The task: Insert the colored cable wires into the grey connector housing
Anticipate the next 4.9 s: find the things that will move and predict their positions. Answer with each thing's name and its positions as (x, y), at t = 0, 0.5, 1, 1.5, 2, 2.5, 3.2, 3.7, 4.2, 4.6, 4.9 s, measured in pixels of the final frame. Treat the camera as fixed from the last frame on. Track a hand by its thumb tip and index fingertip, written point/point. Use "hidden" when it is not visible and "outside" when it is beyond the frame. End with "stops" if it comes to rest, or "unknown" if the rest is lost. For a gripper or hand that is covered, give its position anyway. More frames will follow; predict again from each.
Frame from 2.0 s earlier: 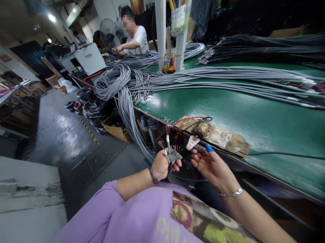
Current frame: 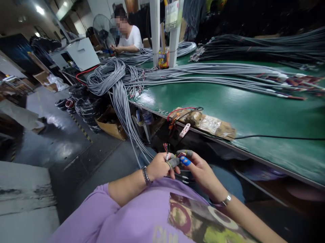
grey cables with colored wire ends: (168, 156) (171, 155) (165, 145) (168, 146) (169, 148) (169, 148) (172, 138) stops
left hand: (183, 159)/(178, 169) (185, 163)/(177, 163) (177, 145)/(171, 154) (183, 149)/(175, 157) (184, 150)/(176, 158) (185, 153)/(175, 160) (183, 143)/(181, 149) (184, 143)/(181, 149) (185, 144)/(182, 149) (184, 146)/(180, 152) (185, 143)/(177, 149)
right hand: (182, 157)/(179, 155) (175, 154)/(179, 157) (181, 148)/(184, 156) (177, 144)/(177, 146) (183, 141)/(183, 147) (192, 137)/(191, 142) (194, 124)/(180, 132) (191, 122)/(181, 131) (191, 122)/(181, 131) (191, 125)/(182, 130) (192, 127)/(184, 133)

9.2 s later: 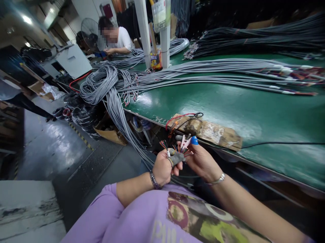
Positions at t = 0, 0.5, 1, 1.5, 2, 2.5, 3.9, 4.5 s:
grey cables with colored wire ends: (171, 153) (170, 153) (168, 155) (168, 155) (169, 154) (170, 154) (170, 158) (171, 160)
left hand: (184, 154)/(178, 160) (184, 156)/(177, 161) (181, 158)/(176, 162) (182, 157)/(177, 161) (183, 157)/(178, 159) (184, 156)/(180, 158) (183, 161)/(179, 167) (186, 163)/(180, 170)
right hand: (192, 137)/(179, 141) (192, 135)/(182, 140) (193, 138)/(185, 139) (190, 139)/(183, 142) (188, 138)/(182, 139) (191, 137)/(182, 141) (191, 154)/(187, 157) (182, 159)/(181, 161)

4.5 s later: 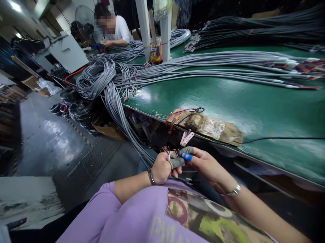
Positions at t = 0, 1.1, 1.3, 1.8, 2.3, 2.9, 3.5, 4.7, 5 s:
grey cables with colored wire ends: (171, 155) (171, 148) (171, 149) (168, 150) (170, 147) (168, 153) (170, 154) (173, 156) (169, 154)
left hand: (186, 158)/(180, 165) (185, 148)/(180, 155) (185, 149)/(179, 156) (182, 150)/(177, 156) (184, 147)/(177, 154) (182, 154)/(177, 160) (184, 157)/(178, 164) (189, 161)/(181, 165) (184, 156)/(179, 163)
right hand: (182, 155)/(181, 156) (192, 132)/(182, 141) (191, 131)/(181, 139) (189, 134)/(185, 138) (191, 131)/(179, 138) (187, 145)/(180, 145) (179, 153)/(182, 148) (182, 153)/(182, 156) (185, 151)/(182, 153)

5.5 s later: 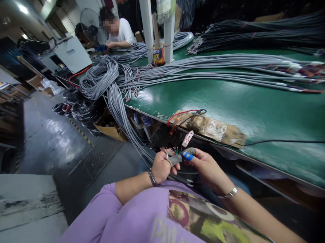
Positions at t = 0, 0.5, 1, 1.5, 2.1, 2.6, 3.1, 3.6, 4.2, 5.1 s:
left hand: (182, 155)/(177, 162) (183, 152)/(178, 159) (188, 149)/(182, 155) (187, 153)/(182, 158) (187, 149)/(182, 156) (183, 151)/(177, 159) (182, 146)/(178, 153) (183, 148)/(181, 154) (190, 160)/(183, 165) (186, 148)/(180, 156)
right hand: (183, 153)/(184, 157) (192, 137)/(184, 143) (194, 131)/(183, 140) (198, 131)/(185, 139) (192, 134)/(184, 140) (200, 133)/(186, 140) (193, 134)/(186, 138) (195, 134)/(185, 138) (182, 155)/(183, 157) (195, 133)/(184, 140)

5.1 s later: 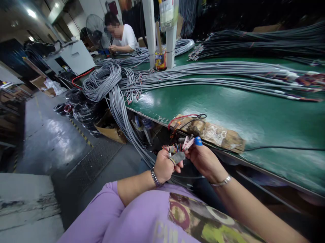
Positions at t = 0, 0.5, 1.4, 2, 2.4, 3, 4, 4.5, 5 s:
grey cables with colored wire ends: (172, 152) (172, 153) (171, 152) (170, 152) (171, 152) (171, 151) (169, 155) (169, 156) (176, 164)
left hand: (186, 152)/(181, 159) (188, 152)/(181, 160) (184, 151)/(180, 158) (184, 151)/(180, 158) (184, 152)/(179, 158) (185, 152)/(179, 158) (181, 156)/(176, 163) (181, 156)/(175, 163) (191, 167)/(181, 171)
right hand: (196, 137)/(185, 144) (196, 135)/(186, 139) (194, 136)/(183, 142) (193, 136)/(186, 139) (194, 135)/(185, 140) (194, 135)/(185, 139) (182, 155)/(183, 160) (180, 157)/(181, 157) (191, 149)/(194, 153)

